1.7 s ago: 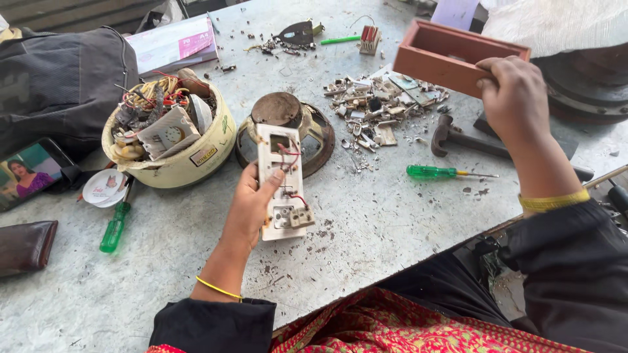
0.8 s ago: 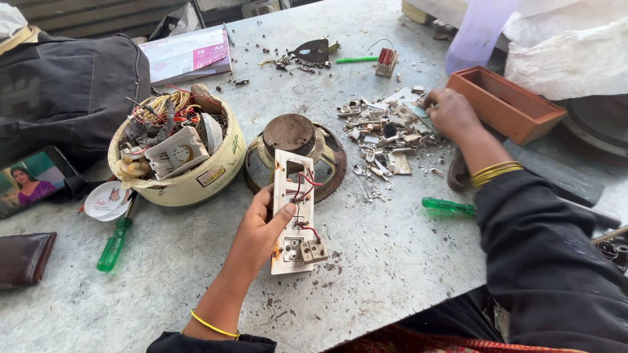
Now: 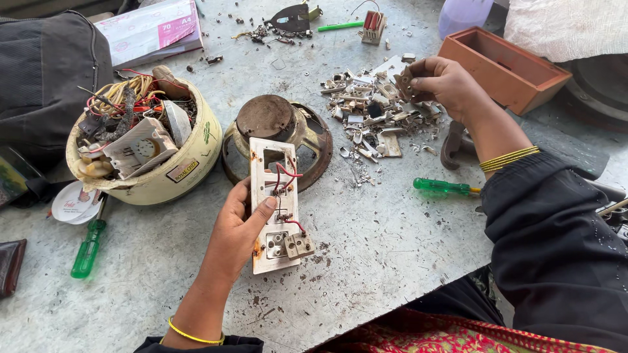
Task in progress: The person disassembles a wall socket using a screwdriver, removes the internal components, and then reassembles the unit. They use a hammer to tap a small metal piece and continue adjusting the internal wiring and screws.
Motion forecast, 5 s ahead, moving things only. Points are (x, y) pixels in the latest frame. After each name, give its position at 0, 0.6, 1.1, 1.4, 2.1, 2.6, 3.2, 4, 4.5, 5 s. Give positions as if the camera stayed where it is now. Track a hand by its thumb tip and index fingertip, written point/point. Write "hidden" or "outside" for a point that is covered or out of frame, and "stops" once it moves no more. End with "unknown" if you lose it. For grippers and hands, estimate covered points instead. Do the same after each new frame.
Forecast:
brown rectangular box: (502, 69) (502, 69) (482, 56) (480, 31) (410, 68) stops
white switch plate with red wires: (275, 205) (274, 207) (274, 207) (273, 205) (294, 198) (305, 205) (302, 205) (311, 201) (308, 182) (234, 157)
green-handled screwdriver with yellow collar: (453, 188) (453, 188) (453, 188) (453, 188) (453, 188) (453, 188) (453, 188) (443, 186) (344, 103) (313, 186)
broken beige socket piece: (406, 83) (384, 115) stops
left hand: (272, 199)/(269, 178) (278, 201)/(274, 181) (276, 208)/(270, 180) (274, 207)/(269, 180) (278, 201)/(278, 177) (291, 211)/(284, 181) (289, 212)/(298, 204) (298, 219)/(303, 201) (276, 209)/(285, 189) (215, 187)/(221, 163)
right hand: (412, 83)/(406, 72) (420, 88)/(426, 76) (473, 71)/(481, 50) (463, 61)/(460, 48) (364, 159)/(355, 150) (312, 229)/(310, 215) (317, 227)/(311, 214) (426, 191)/(429, 177) (395, 117)/(402, 107) (336, 199)/(328, 184)

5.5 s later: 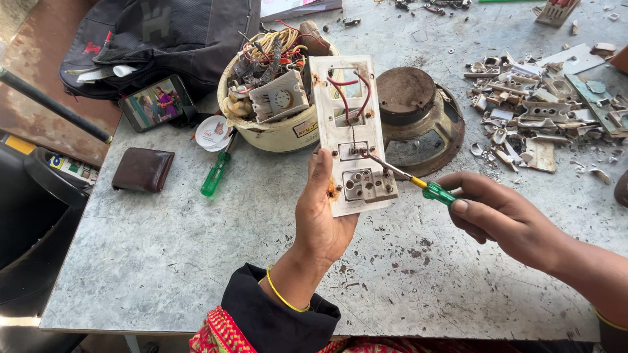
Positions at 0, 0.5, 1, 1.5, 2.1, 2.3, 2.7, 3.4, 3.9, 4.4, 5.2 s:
white switch plate with red wires: (352, 135) (387, 143) (444, 178) (422, 180) (447, 145) (430, 197) (426, 211) (331, 176) (350, 182) (354, 184) (335, 179)
green-handled screwdriver with yellow collar: (426, 187) (431, 191) (428, 194) (473, 154) (499, 145) (490, 158) (457, 181) (418, 215) (425, 214) (421, 213) (431, 212)
left hand: (319, 154)/(343, 138) (349, 163)/(356, 137) (373, 168)/(383, 155) (408, 192)/(393, 161) (420, 209)/(403, 172) (414, 213)/(404, 158) (428, 256)/(431, 160) (315, 151)/(345, 131) (337, 159)/(373, 133) (352, 167)/(377, 135) (316, 146)/(357, 131)
right hand: (456, 203)/(433, 190) (456, 209)/(433, 196) (453, 204)/(433, 198) (493, 176)/(476, 167) (468, 181)/(472, 164) (458, 195)/(456, 180) (437, 214)/(431, 192) (425, 237)/(409, 209) (442, 222)/(422, 212) (432, 228)/(417, 209) (430, 232)/(423, 203)

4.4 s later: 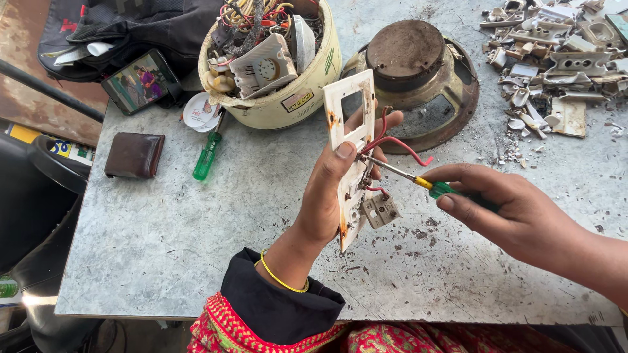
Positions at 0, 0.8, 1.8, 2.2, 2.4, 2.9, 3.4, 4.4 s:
white switch plate with red wires: (353, 160) (332, 155) (328, 154) (335, 154) (348, 161) (384, 187) (376, 173) (334, 141)
green-handled screwdriver with yellow collar: (432, 187) (441, 187) (441, 191) (436, 198) (447, 207) (469, 168) (476, 148) (460, 143)
left hand: (344, 144)/(376, 102) (303, 121)/(353, 98) (299, 122)/(350, 94) (314, 129)/(364, 100) (320, 127)/(374, 105) (373, 147)/(415, 137) (377, 148)/(388, 126) (334, 133)/(345, 99)
right hand: (444, 204)/(428, 182) (441, 211)/(434, 177) (444, 214)/(431, 180) (439, 220)/(440, 193) (428, 236)/(436, 199) (455, 181)/(441, 195) (462, 158)/(443, 159) (460, 148)/(455, 130)

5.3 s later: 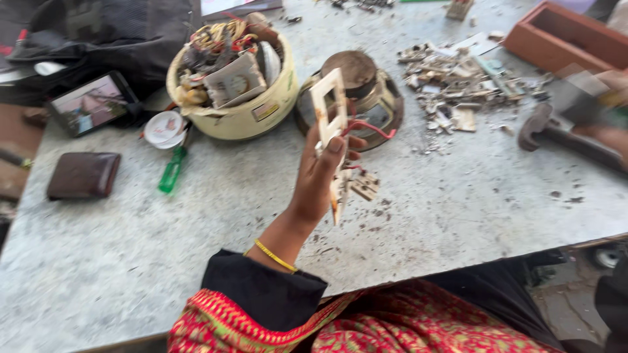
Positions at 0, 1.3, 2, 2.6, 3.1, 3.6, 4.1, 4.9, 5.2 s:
white switch plate with red wires: (334, 142) (385, 152) (418, 144) (412, 144) (422, 150) (424, 157) (426, 158) (441, 147) (366, 125)
green-handled screwdriver with yellow collar: hidden (453, 204) (470, 180) stops
claw hammer: (574, 142) (574, 142) hidden hidden (536, 160) (486, 211) (494, 209) (511, 193) (475, 168)
dark grey rectangular block: (584, 93) (418, 195) stops
left hand: (336, 137)/(345, 107) (394, 178)/(389, 129) (417, 198)/(395, 133) (411, 191)/(388, 136) (412, 196)/(407, 143) (415, 194)/(401, 146) (416, 196)/(402, 144) (435, 188)/(422, 140) (377, 161)/(352, 119)
right hand: (556, 138)/(570, 100) (432, 213)/(414, 191) unknown

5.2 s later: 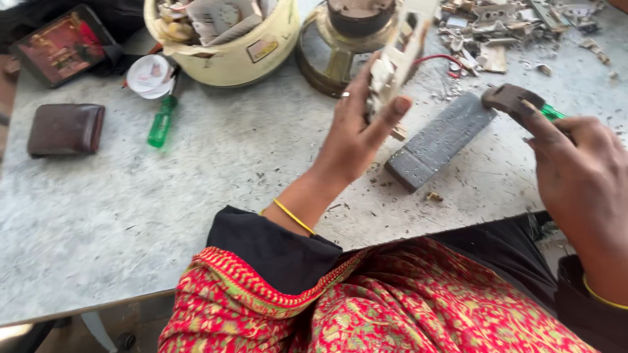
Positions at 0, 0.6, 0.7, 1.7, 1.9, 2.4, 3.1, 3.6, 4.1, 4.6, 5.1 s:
white switch plate with red wires: (397, 61) (448, 65) (439, 66) (420, 49) (420, 49) (420, 49) (420, 49) (420, 49) (420, 49) (400, 90) (408, 88)
claw hammer: (535, 118) hidden hidden hidden hidden (577, 109) stops
small brass terminal: (433, 197) (433, 197) (433, 197) (411, 67) (404, 74) (404, 71) (414, 76) (411, 74) (418, 69) (394, 2) outside
left hand: (408, 107)/(381, 55) (446, 122)/(406, 57) (443, 120)/(400, 51) (413, 83)/(410, 65) (403, 88)/(402, 72) (405, 86)/(404, 78) (405, 90)/(402, 86) (393, 85)/(397, 85) (403, 94)/(409, 72) (376, 33)/(375, 18) (379, 17)/(376, 8)
right hand: (543, 151)/(535, 127) (485, 186)/(484, 168) (485, 195)/(484, 177) (430, 74)/(431, 67) (427, 81)/(420, 80) (421, 91)/(420, 79) (419, 101)/(414, 87) (416, 108)/(415, 83) (423, 91)/(424, 80) (411, 103)/(408, 78) (414, 116)/(410, 93)

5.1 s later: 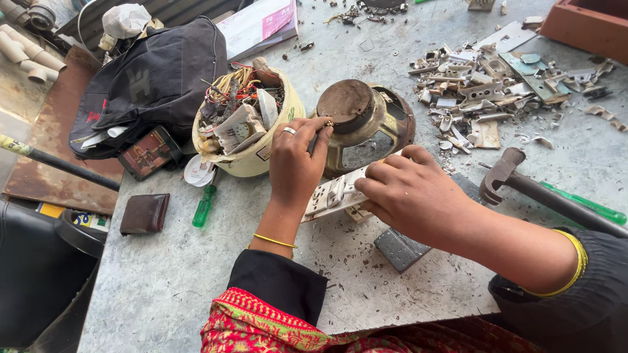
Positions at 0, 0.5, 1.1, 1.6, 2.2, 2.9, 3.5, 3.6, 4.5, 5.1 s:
white switch plate with red wires: (351, 188) (349, 188) (347, 187) (349, 189) (346, 190) (365, 167) stops
small brass terminal: (330, 124) (334, 130) (335, 135) (342, 135) (352, 144) (364, 154) hidden hidden hidden hidden
left hand: (329, 128)/(327, 121) (334, 136)/(329, 127) (334, 139)/(329, 132) (340, 141)/(333, 129) (343, 141)/(338, 130) (350, 166)/(352, 151) (356, 169)/(362, 158) (349, 169)/(357, 162) outside (468, 296)/(473, 281)
right hand: (368, 205)/(363, 185) (365, 208)/(357, 188) (363, 207)/(357, 188) (366, 212)/(353, 183) (367, 212)/(350, 181) (381, 164)/(378, 145) (370, 178)/(373, 166) (373, 180)/(371, 169) (363, 248)/(353, 234) (496, 313)/(508, 306)

